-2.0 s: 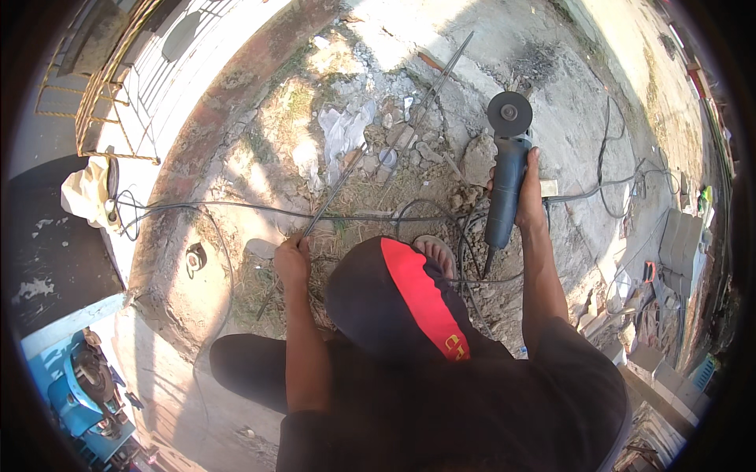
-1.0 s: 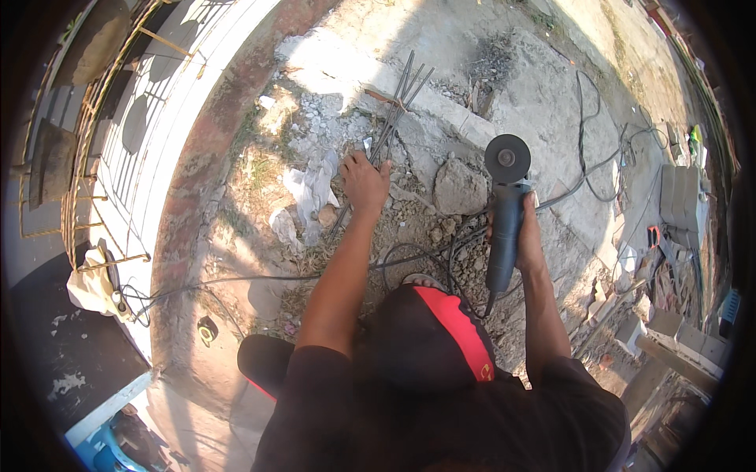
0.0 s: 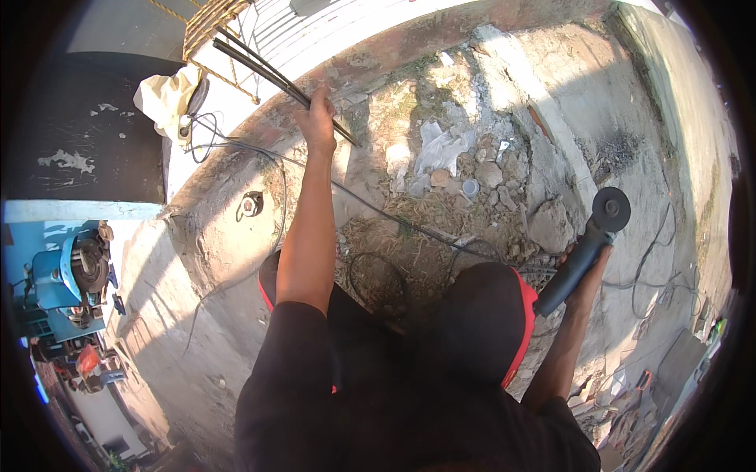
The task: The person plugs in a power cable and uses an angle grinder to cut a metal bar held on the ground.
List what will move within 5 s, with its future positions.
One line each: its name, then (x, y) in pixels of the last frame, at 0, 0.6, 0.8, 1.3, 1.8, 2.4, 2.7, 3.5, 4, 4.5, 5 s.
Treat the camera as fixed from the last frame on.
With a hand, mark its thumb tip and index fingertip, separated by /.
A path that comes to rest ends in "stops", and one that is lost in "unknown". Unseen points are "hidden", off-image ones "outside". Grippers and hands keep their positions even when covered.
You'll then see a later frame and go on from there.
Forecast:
blue-grey corded angle grinder: (584, 254) (582, 254) (583, 252) (574, 246) (576, 252) (572, 250) (577, 259) (585, 264) (589, 241) (574, 242) (551, 213)
bundle of thin metal rods: (295, 94) (282, 104) (283, 106) (285, 98) (277, 107) (291, 104) (292, 104) (327, 85) (393, 219) (419, 217) (425, 218)
left hand: (320, 83)/(326, 104) (294, 89)/(317, 110) (289, 95)/(311, 117) (305, 96)/(325, 119) (295, 95)/(312, 116) (296, 105)/(326, 115) (293, 109)/(325, 117) (325, 98)/(352, 125) (429, 190)/(413, 210) (446, 201)/(424, 213) (448, 208)/(421, 222)
right hand: (613, 247)/(583, 237) (605, 253)/(576, 246) (608, 249)/(579, 240) (598, 249)/(568, 242) (598, 250)/(571, 241) (595, 250)/(566, 244) (600, 257)/(571, 250) (604, 264)/(576, 258) (608, 252)/(581, 250) (566, 245)/(568, 242) (538, 213)/(539, 206)

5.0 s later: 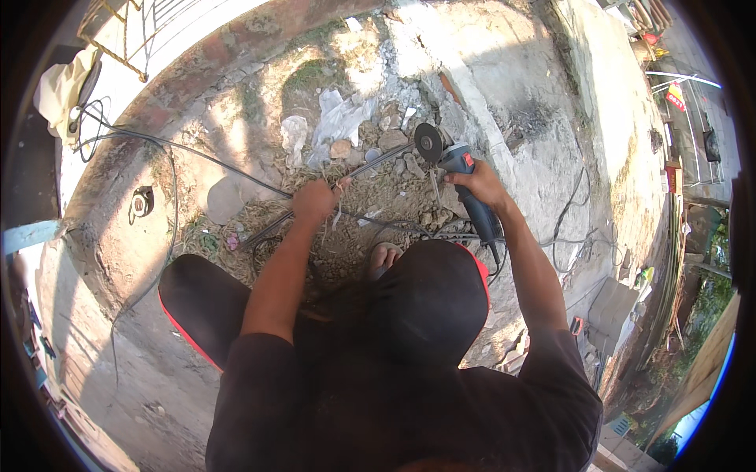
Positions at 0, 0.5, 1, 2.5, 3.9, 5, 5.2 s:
blue-grey corded angle grinder: (464, 177) (458, 166) (453, 165) stops
right hand: (451, 178)/(451, 171) (443, 167)/(447, 165) (439, 168)/(444, 164) (438, 164)/(439, 158) (438, 165)/(445, 165) stops

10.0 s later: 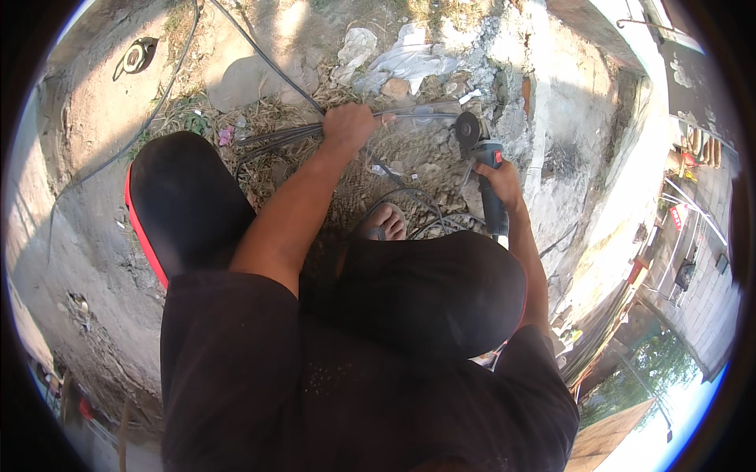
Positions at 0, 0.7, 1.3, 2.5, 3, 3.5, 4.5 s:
blue-grey corded angle grinder: (489, 169) (501, 208) (483, 206) (537, 196) (535, 207) stops
bundle of thin metal rods: (347, 123) (358, 120) (393, 68) (165, 2) outside outside outside
left hand: (396, 122)/(357, 129) (390, 117)/(351, 120) (418, 82)/(370, 79) unknown
right hand: (479, 164)/(480, 167) (524, 212)/(495, 195) (506, 214)/(482, 195) (520, 192)/(518, 204) (516, 202)/(522, 220) stops

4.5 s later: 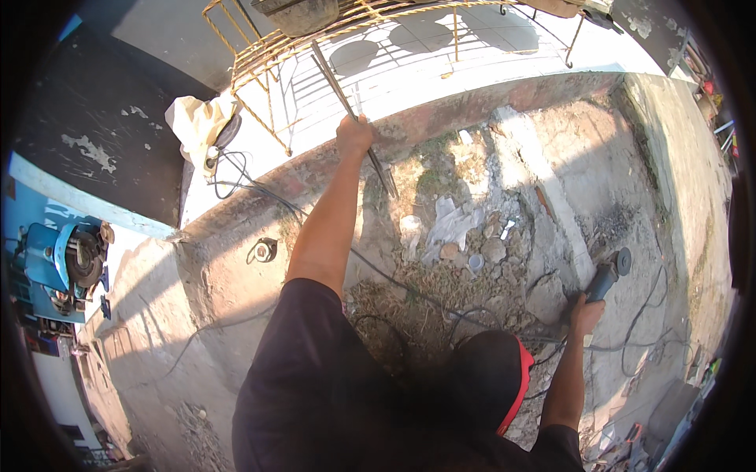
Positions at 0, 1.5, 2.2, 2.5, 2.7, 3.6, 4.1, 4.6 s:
bundle of thin metal rods: (353, 119) (306, 169) (320, 171) (311, 167) stops
left hand: (364, 114)/(359, 123) (320, 161)/(328, 185) (322, 159)/(328, 169) (319, 156)/(322, 165) (324, 164)/(325, 177) (309, 174)/(305, 179) (422, 224)/(414, 226) (491, 265)/(489, 255)
right hand: (586, 295)/(599, 302) (585, 293)/(598, 303) (584, 291)/(596, 299) (587, 294)/(599, 303) (584, 293)/(597, 302) (597, 301)/(601, 311) (573, 360)/(572, 364) (593, 357)/(584, 372)

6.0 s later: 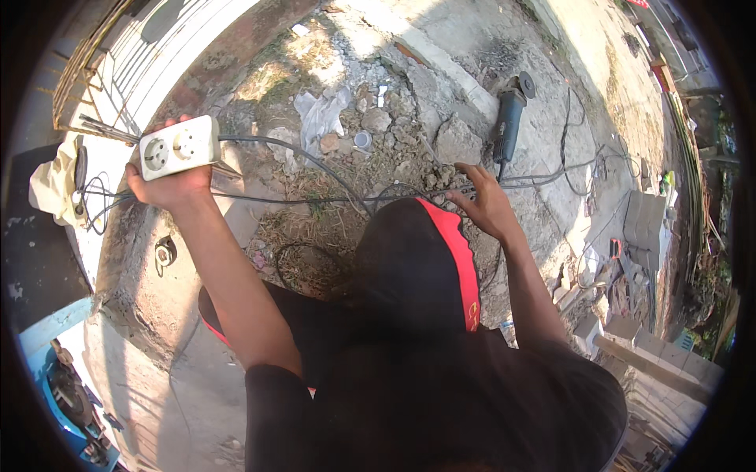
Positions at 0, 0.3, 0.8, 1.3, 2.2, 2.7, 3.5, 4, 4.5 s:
blue-grey corded angle grinder: (510, 118) (510, 118) (510, 118) (510, 118) (505, 83) (79, 261) (137, 158) (92, 290) (83, 232)
white extension socket block: (178, 146) (143, 187) (279, 120) (260, 145) (235, 181) (235, 181) (235, 181) (235, 181) hidden
left hand: (135, 165)/(160, 127) (109, 218)/(120, 173) (220, 138)/(252, 117) (301, 102)/(286, 85) (375, 132)/(356, 120) (71, 242)/(84, 214) (173, 215)/(145, 187) (85, 273)/(94, 251) (111, 255)/(110, 240)
right hand: (452, 199)/(462, 171) (384, 213)/(377, 212) (396, 160)/(390, 165) (375, 147)/(367, 144) (482, 112)/(486, 112) (339, 185)/(322, 158) unknown

